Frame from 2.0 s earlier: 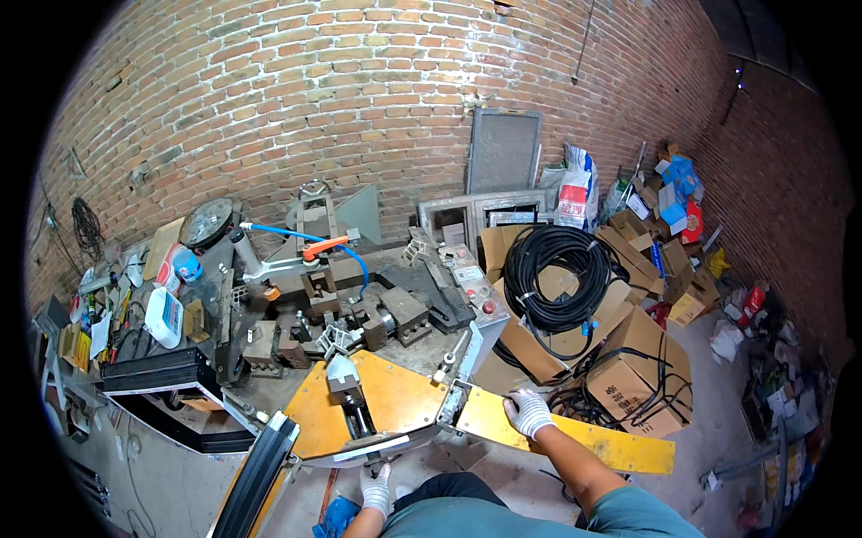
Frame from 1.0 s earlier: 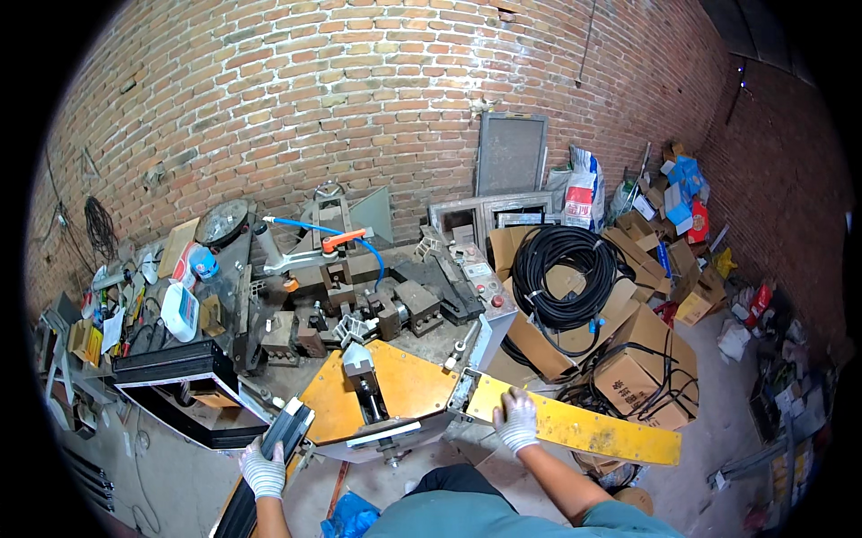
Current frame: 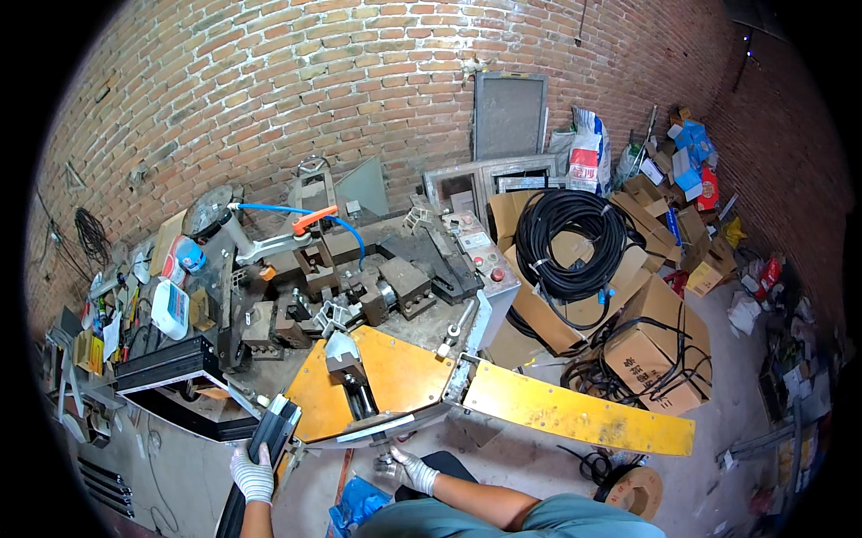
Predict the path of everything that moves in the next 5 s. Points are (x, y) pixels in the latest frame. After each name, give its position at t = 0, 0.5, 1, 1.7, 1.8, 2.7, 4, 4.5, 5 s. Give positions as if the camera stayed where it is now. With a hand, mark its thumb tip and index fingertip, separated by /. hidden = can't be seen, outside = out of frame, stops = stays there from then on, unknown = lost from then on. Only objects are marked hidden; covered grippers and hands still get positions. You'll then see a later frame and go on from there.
black aluminum window profile: (256, 460) (257, 458) (257, 457) (257, 458) (256, 458) (251, 460) (247, 476) stops

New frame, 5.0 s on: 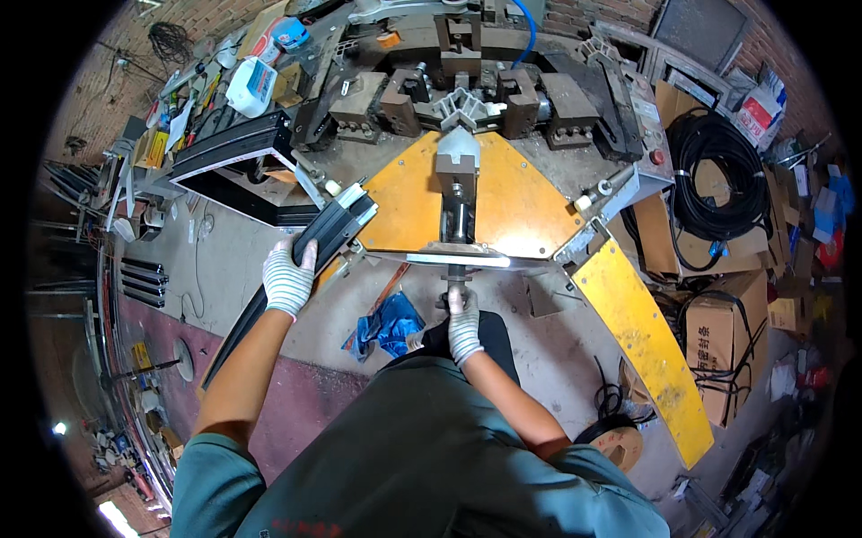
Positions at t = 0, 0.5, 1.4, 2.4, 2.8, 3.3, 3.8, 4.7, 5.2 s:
black aluminum window profile: (285, 276) (292, 261) (289, 263) (296, 262) (283, 273) (275, 301) (259, 316) (253, 326) (285, 291)
metal adjustment screw knob: (455, 292) (451, 295) (440, 286) (449, 292) (453, 291) (472, 293) (474, 300) (480, 298) (472, 296)
left hand: (312, 243)/(297, 236) (307, 244)/(291, 238) (297, 241)/(284, 239) (303, 241)/(291, 236) (334, 262)/(306, 225) (327, 284)/(298, 243) (319, 289)/(295, 251) (312, 290)/(295, 256) (314, 296)/(291, 254)
right hand: (455, 287)/(452, 288) (466, 287)/(445, 286) (444, 286)/(434, 286) (467, 294)/(456, 299) (481, 280)/(466, 285) (486, 288)/(465, 291) (492, 287)/(471, 288) (499, 287)/(482, 291) (467, 292)/(475, 292)

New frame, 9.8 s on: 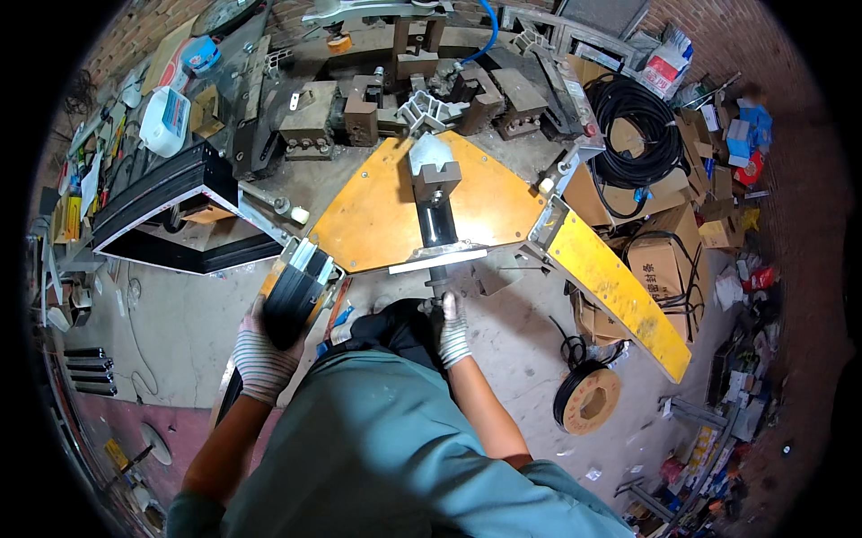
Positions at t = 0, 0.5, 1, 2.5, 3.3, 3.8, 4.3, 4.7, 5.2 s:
left hand: (299, 330)/(264, 294) (300, 333)/(265, 293) (366, 249)/(358, 209) (396, 260)/(386, 183) (398, 259)/(387, 184) unknown
right hand: (450, 292)/(438, 294) (441, 297)/(438, 295) (433, 302)/(438, 295) (439, 299)/(441, 295) (453, 298)/(438, 293) (445, 297)/(437, 298) (447, 302)/(440, 301) (455, 294)/(433, 295) (431, 305)/(441, 297)

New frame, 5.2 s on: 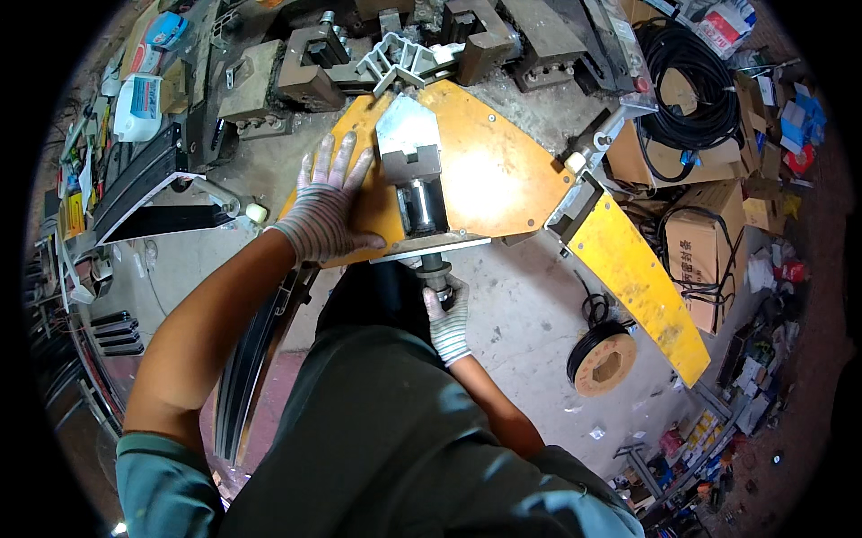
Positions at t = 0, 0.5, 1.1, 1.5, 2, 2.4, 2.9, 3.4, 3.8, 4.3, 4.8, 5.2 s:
silver aluminum corner connector: (396, 63) (396, 63) (396, 63) (396, 63) (396, 63) (396, 63) (396, 63) (396, 63) (396, 63) (396, 63) (407, 81) (406, 90)
left hand: (373, 244)/(363, 150) (372, 243)/(363, 149) (375, 243)/(364, 151) (378, 244)/(364, 153) (380, 248)/(365, 156) (381, 250)/(367, 157) (380, 253)/(367, 159) (378, 251)/(367, 155) (381, 250)/(366, 158) (369, 194)/(363, 144) (391, 150)/(394, 115) (412, 120)/(402, 122)
right hand: (426, 288)/(441, 274) (451, 281)/(428, 275) (438, 285)/(439, 277) (442, 284)/(434, 277) (454, 285)/(431, 277) (456, 286)/(437, 277) (452, 291)/(434, 281) (455, 288)/(431, 280) (440, 293)/(438, 282) (469, 120)/(470, 102) (445, 126)/(450, 122) (436, 137)/(446, 127)

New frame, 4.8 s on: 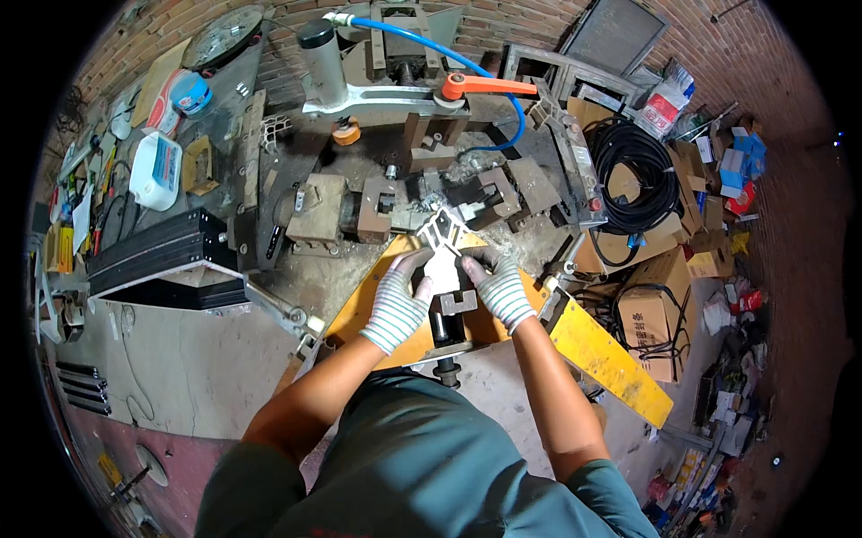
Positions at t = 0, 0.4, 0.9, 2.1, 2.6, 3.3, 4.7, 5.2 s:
left hand: (427, 281)/(429, 253) (438, 256)/(426, 254) (447, 264)/(440, 257) (434, 242)/(431, 242) (433, 244)/(429, 242) (419, 240)/(422, 234) (422, 232)/(424, 232) (424, 230)/(428, 235)
right hand: (462, 262)/(463, 256) (456, 270)/(460, 261) (473, 281)/(471, 273) (427, 384)/(432, 376) (430, 385)/(433, 374) (459, 384)/(437, 377) stops

